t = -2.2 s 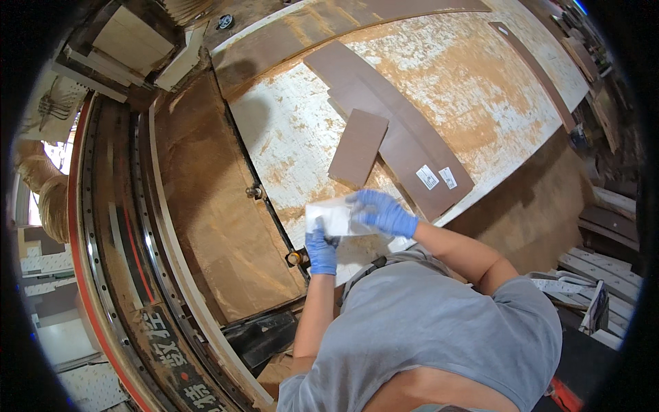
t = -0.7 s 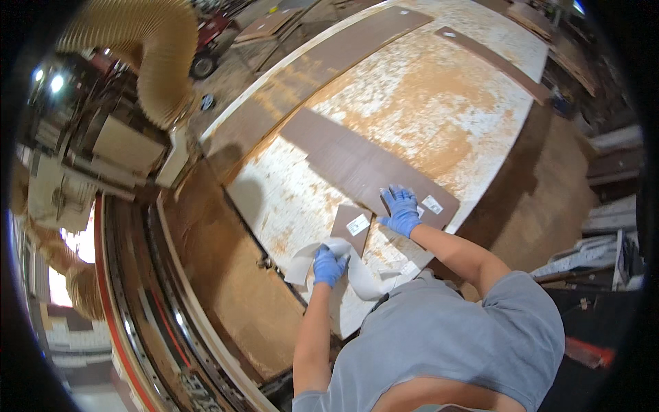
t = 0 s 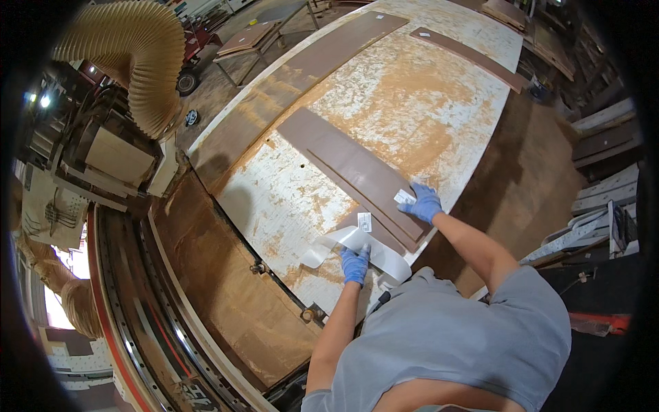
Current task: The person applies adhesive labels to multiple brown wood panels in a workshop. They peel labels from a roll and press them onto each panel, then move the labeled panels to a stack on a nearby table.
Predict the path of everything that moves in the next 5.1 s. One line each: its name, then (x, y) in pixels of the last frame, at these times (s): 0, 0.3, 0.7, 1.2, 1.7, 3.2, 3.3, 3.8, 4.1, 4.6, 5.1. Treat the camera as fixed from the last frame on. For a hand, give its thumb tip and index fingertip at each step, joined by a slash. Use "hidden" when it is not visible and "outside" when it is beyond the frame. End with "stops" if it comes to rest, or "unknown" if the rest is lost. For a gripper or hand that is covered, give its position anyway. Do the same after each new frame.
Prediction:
small brown wood panel: (360, 235) (360, 248) (421, 225) (499, 160) (507, 108) (497, 64) stops
long brown wood panel: (355, 165) (386, 178) (428, 161) (481, 124) (490, 83) (472, 52) stops
long brown wood panel: (355, 196) (373, 188) hidden hidden hidden hidden (518, 80) (518, 80) (518, 80) hidden hidden
white label backing strip: (355, 243) (365, 252) (397, 241) (476, 196) (496, 135) (507, 82) (508, 87) (544, 101) (565, 102) (569, 87) (556, 70)
left hand: (366, 246)/(356, 246) (366, 252)/(359, 251) (400, 239)/(394, 235) (471, 192)/(466, 187) (492, 131)/(489, 128) (505, 82)/(499, 83) (503, 83)/(497, 83) (545, 117)/(543, 116) (563, 102)/(561, 99) (562, 77)/(569, 89) (552, 66)/(557, 74)
right hand: (401, 208)/(415, 183) (419, 243)/(436, 226) (465, 221)/(460, 217) (520, 179)/(514, 178) (529, 127)/(526, 128) (516, 79)/(506, 75) (522, 92)/(513, 91) (547, 88)/(543, 88) (565, 91)/(566, 92) (571, 82)/(571, 86) (558, 66)/(557, 68)

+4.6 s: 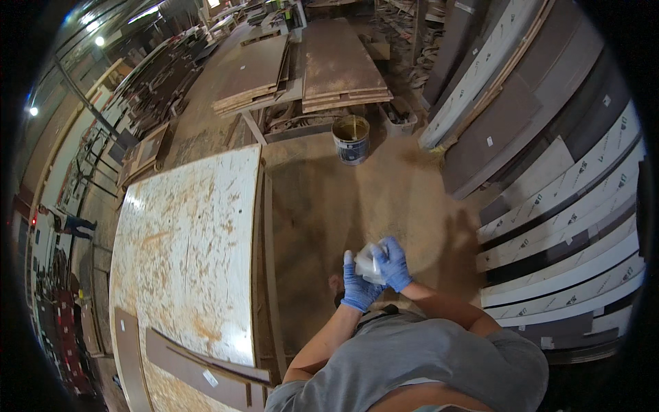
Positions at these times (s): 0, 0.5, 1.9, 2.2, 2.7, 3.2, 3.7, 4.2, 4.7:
white label backing strip: (371, 264) (337, 187) hidden hidden (331, 115) (341, 114) (359, 132) hidden hidden
left hand: (345, 254)/(377, 249) (328, 181)/(345, 182) (327, 114)/(332, 107) (325, 116)/(330, 109) (326, 118)/(329, 112) (345, 117)/(342, 116) (356, 127)/(352, 122) (378, 150)/(374, 149) (402, 232)/(402, 229)
right hand: (374, 244)/(379, 248) (336, 176)/(337, 176) (354, 172)/(353, 177) (347, 197)/(345, 201) (349, 200)/(347, 204) (361, 186)/(359, 193) (343, 188)/(341, 192) (344, 205)/(341, 213) (324, 277)/(321, 280)

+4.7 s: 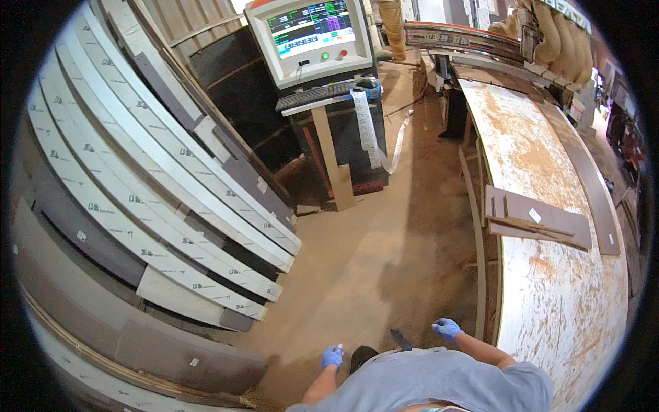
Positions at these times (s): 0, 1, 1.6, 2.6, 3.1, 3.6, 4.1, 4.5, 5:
left hand: (340, 348)/(339, 351) (332, 247)/(331, 248) (350, 247)/(349, 243) (342, 229)/(341, 233) stops
right hand: (432, 327)/(435, 326) (402, 154)/(403, 156) (363, 89)/(362, 82) stops

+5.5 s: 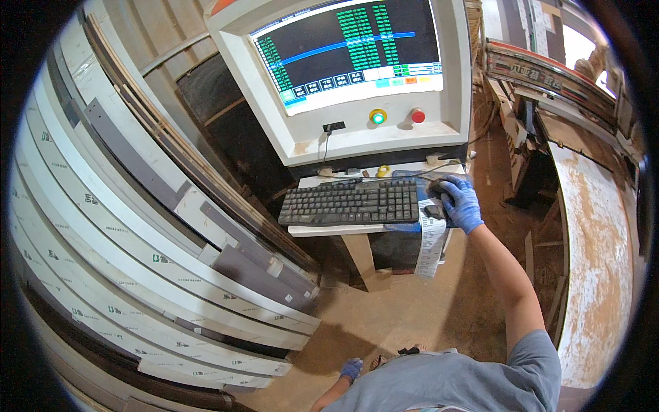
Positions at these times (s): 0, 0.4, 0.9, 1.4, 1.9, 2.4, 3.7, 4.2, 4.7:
left hand: (363, 361)/(361, 359) (362, 362)/(361, 361) (364, 362)/(364, 360) (401, 288)/(393, 277) (427, 269)/(414, 253) (426, 274)/(417, 269) (411, 265)/(417, 268) (412, 264)/(417, 267) (416, 269)/(413, 268)
right hand: (446, 196)/(443, 184) (445, 196)/(442, 184) (445, 194)/(443, 182) (451, 244)/(453, 238) (436, 268)/(439, 258) (437, 277)/(442, 266) (438, 272)/(434, 269) stops

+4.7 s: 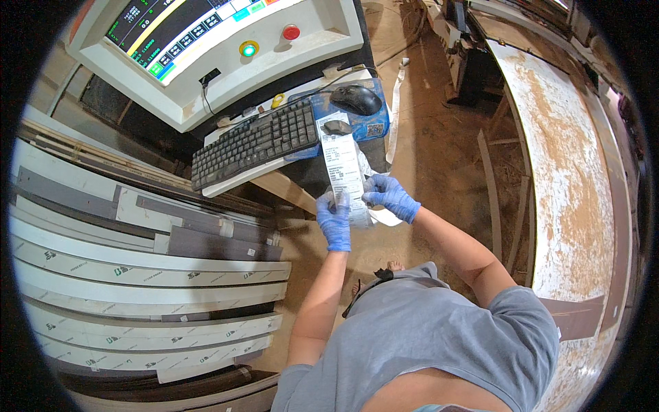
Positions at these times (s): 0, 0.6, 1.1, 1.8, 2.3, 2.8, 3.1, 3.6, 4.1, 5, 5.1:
strip of printed labels: (344, 172) (330, 171) (345, 171) (339, 162) (343, 169) (346, 172) (318, 168) (307, 192) (289, 179) (260, 118) (260, 118)
left hand: (339, 194)/(338, 194) (309, 182)/(318, 186) (345, 168)/(342, 163) (341, 154)/(335, 146) (334, 159)/(337, 147) (335, 159)/(337, 145) (320, 174)/(314, 164) (275, 171)/(269, 157) (239, 166)/(234, 155) (332, 211)/(339, 195) (349, 218)/(357, 204)
right hand: (364, 198)/(363, 191) (367, 194)/(368, 190) (372, 174)/(373, 172) (335, 129)/(344, 118) (336, 122)/(345, 113) (335, 125)/(343, 115) (362, 123)/(358, 117) (359, 228)/(349, 218) (363, 200)/(365, 196) (401, 200)/(413, 186) (415, 216)/(429, 203)

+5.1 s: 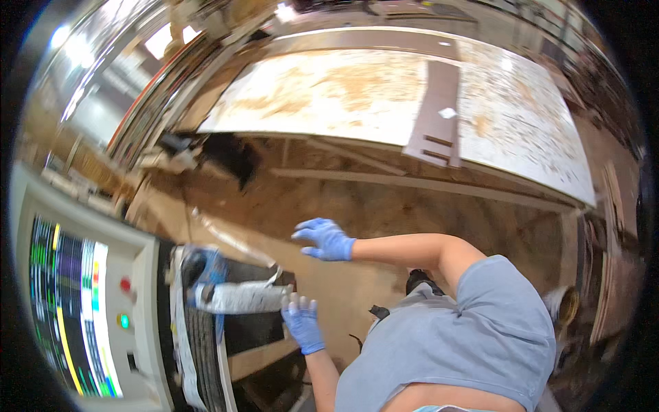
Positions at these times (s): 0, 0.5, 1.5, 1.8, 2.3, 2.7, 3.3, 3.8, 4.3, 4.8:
small brown wood panel: hidden (448, 124) (513, 175) (561, 235) (593, 230) (605, 211) (614, 195) (605, 159) (591, 115) (583, 89)
long brown wood panel: (441, 99) (441, 99) (504, 132) (559, 183) (596, 186) (603, 173) (610, 169) (598, 136) (583, 95) (576, 73)
long brown wood panel: hidden (439, 155) (518, 217) (560, 276) (596, 263) (610, 240) (619, 213) (611, 173) (599, 131) (590, 100)
long brown wood panel: (422, 124) (422, 124) (490, 175) (538, 218) (592, 207) (614, 245) (623, 220) (615, 180) (603, 135) (594, 104)
left hand: (292, 307)/(285, 297) (406, 176)/(397, 168) (478, 173)/(474, 176) (528, 198)/(524, 207) (575, 207)/(562, 199) (589, 209)/(574, 196) (603, 201)/(588, 194) (593, 166)/(581, 161) (580, 117)/(568, 114) (574, 95)/(563, 94)
right hand: (306, 251)/(298, 235) (479, 200)/(479, 203) (518, 215)/(518, 217) (554, 277)/(555, 272) (596, 257)/(592, 258) (606, 235)/(601, 233) (612, 203)/(608, 207) (603, 167)/(598, 168) (594, 125)/(587, 124) (585, 95)/(579, 94)

